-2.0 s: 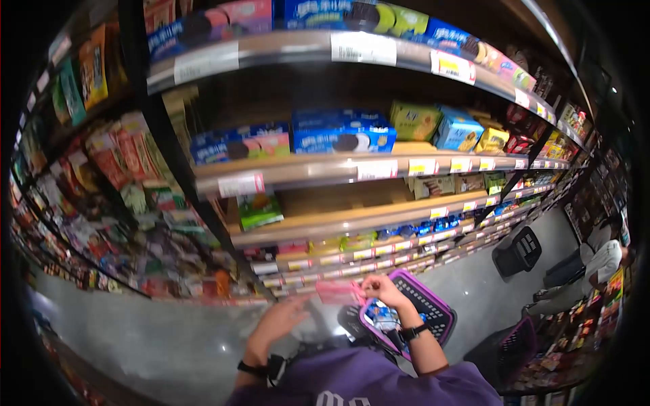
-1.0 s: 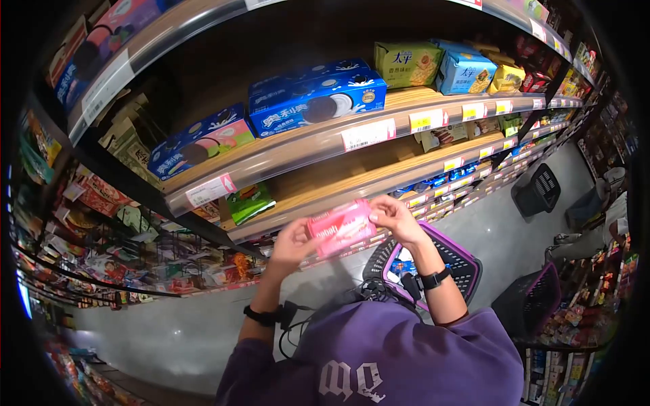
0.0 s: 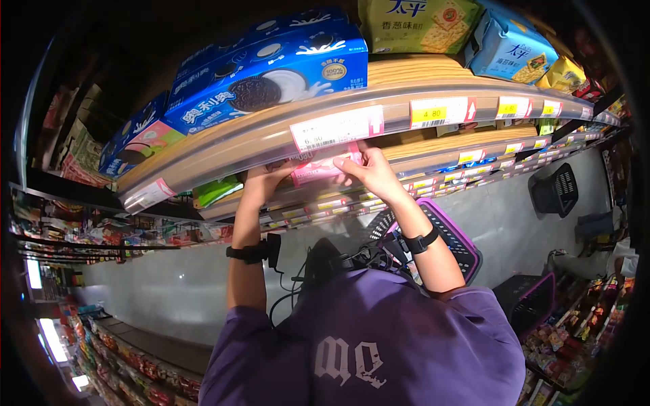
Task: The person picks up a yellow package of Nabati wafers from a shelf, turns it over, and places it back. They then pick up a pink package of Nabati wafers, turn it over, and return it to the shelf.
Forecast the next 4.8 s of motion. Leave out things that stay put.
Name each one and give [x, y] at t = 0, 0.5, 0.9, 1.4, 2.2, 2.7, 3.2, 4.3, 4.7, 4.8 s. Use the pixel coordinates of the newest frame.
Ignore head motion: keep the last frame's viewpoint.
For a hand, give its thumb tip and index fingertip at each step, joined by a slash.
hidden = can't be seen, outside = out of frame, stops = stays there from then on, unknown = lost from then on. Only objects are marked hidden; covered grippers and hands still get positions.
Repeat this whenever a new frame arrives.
left hand: [294, 164]/[291, 152] [290, 167]/[284, 156] [293, 166]/[283, 141] [306, 173]/[300, 155] [301, 174]/[297, 158] [301, 172]/[298, 153] [302, 170]/[302, 154] [303, 168]/[302, 145] stops
right hand: [338, 161]/[336, 152] [341, 164]/[338, 154] [339, 164]/[339, 157] [353, 168]/[354, 154] [348, 172]/[346, 160] [348, 169]/[344, 152] [347, 168]/[345, 154] [347, 169]/[347, 159] stops

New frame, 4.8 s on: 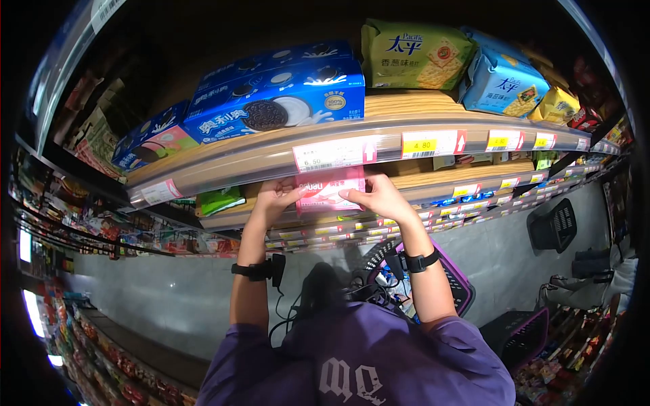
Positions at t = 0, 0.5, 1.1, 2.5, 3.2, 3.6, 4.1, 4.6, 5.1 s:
pink Nabati wafer package: [330, 190] [330, 190] [330, 190] [338, 206] [365, 260] [355, 263] [345, 262] stops
left hand: [303, 191]/[304, 169] [303, 190]/[303, 169] [303, 191]/[303, 169] [314, 220]/[310, 198] [349, 275]/[353, 249] [342, 278]/[341, 253] [332, 276]/[333, 253] [334, 278]/[334, 256] [337, 282]/[336, 259]
right hand: [344, 194]/[346, 188] [344, 194]/[346, 189] [344, 195]/[346, 191] [355, 219]/[356, 196] [371, 277]/[370, 254] [362, 277]/[359, 255] [347, 280]/[344, 259] stops

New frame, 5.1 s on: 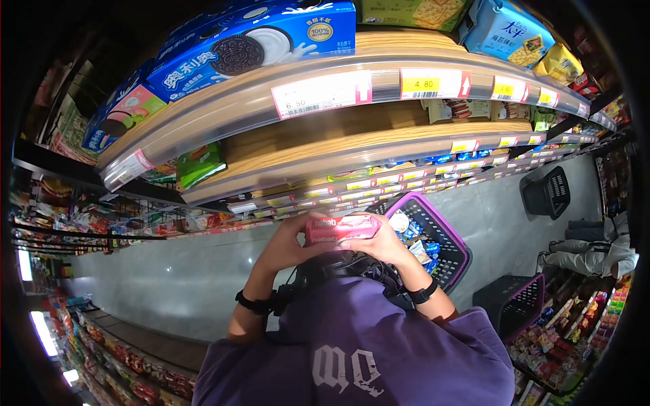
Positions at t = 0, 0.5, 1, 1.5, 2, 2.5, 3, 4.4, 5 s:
pink Nabati wafer package: [341, 228] [342, 225] [348, 225] [342, 228] [344, 223] [332, 221] [341, 223] [341, 219] [317, 221]
left hand: [332, 247]/[330, 222] [332, 245]/[326, 214] [337, 243]/[332, 214] [330, 244]/[326, 218] [333, 241]/[332, 214] [323, 240]/[322, 218] [330, 243]/[332, 217] [334, 237]/[331, 209] [310, 232]/[308, 206]
right hand: [342, 245]/[340, 225] [344, 241]/[341, 221] [350, 237]/[347, 219] [342, 244]/[341, 223] [346, 234]/[345, 215] [333, 238]/[331, 216] [339, 237]/[340, 218] [348, 228]/[348, 210] [330, 237]/[327, 218]

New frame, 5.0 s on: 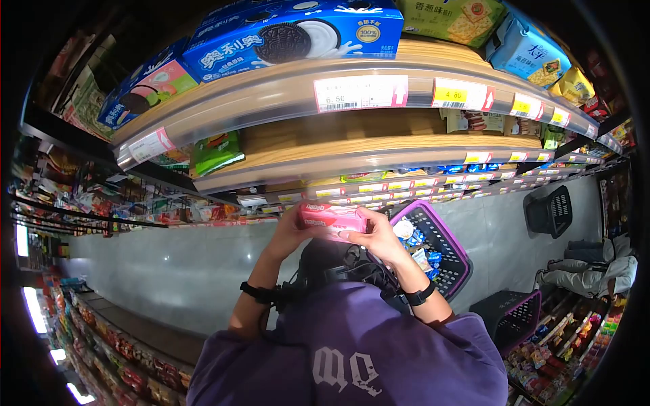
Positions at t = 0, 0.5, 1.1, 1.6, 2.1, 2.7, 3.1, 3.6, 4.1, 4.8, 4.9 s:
pink Nabati wafer package: [332, 219] [333, 215] [339, 212] [344, 218] [358, 218] [384, 227] [379, 233] [352, 230] [311, 237] [372, 229] [386, 231]
left hand: [324, 229]/[324, 204] [331, 226]/[328, 201] [336, 223]/[330, 200] [343, 230]/[338, 206] [354, 231]/[352, 203] [382, 240]/[383, 215] [372, 244]/[373, 221] [345, 242]/[343, 220] [295, 253]/[293, 236] [356, 238]/[363, 222] [369, 239]/[378, 222]
right hand: [344, 235]/[342, 217] [347, 229]/[349, 209] [355, 226]/[356, 206] [361, 239]/[360, 219] [371, 237]/[373, 219] [390, 245]/[394, 225] [384, 248]/[388, 234] [355, 239]/[358, 226] [317, 241]/[314, 226] [372, 237]/[375, 222] [385, 238]/[388, 225]

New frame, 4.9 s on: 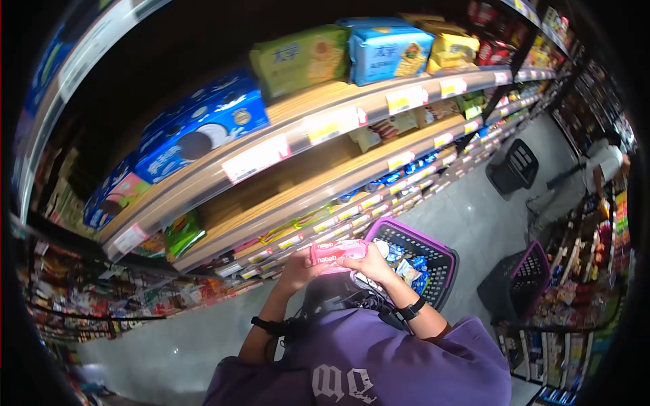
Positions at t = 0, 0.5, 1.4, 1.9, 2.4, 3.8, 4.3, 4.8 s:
pink Nabati wafer package: [338, 255] [372, 256] [254, 301] [272, 285] [327, 247] [316, 258] [249, 288] [248, 284]
left hand: [326, 266]/[329, 250] [359, 262]/[363, 247] [249, 314]/[241, 303] [265, 297]/[258, 284] [319, 256]/[318, 246] [308, 261]/[307, 246] [241, 296]/[235, 285] [238, 291]/[233, 279]
right hand: [340, 261]/[340, 249] [369, 266]/[372, 251] [253, 308]/[246, 299] [275, 293]/[266, 283] [333, 255]/[330, 241] [323, 263]/[323, 251] [254, 288]/[249, 280] [253, 284]/[250, 273]

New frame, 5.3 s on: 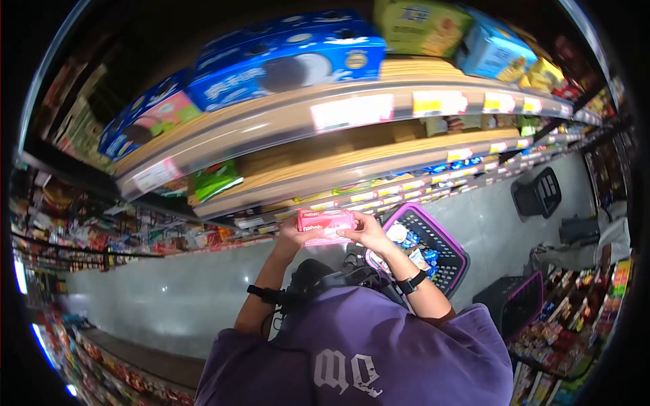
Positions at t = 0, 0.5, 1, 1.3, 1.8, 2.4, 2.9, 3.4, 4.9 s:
pink Nabati wafer package: [326, 226] [379, 228] [358, 227] [318, 230] [272, 215] [276, 206] [277, 206] [277, 206] hidden
left hand: [321, 231]/[320, 214] [367, 228]/[371, 214] [343, 228]/[347, 214] [305, 237]/[304, 229] [262, 220]/[259, 213] [267, 205]/[259, 197] [267, 219]/[265, 215] [271, 268]/[270, 269] [326, 314]/[321, 314]
right hand: [339, 233]/[336, 219] [385, 236]/[384, 219] [364, 234]/[361, 219] [321, 234]/[318, 222] [330, 231]/[326, 221] [372, 243]/[368, 237] [407, 264]/[403, 262] [390, 357]/[386, 355] [431, 268]/[430, 268]

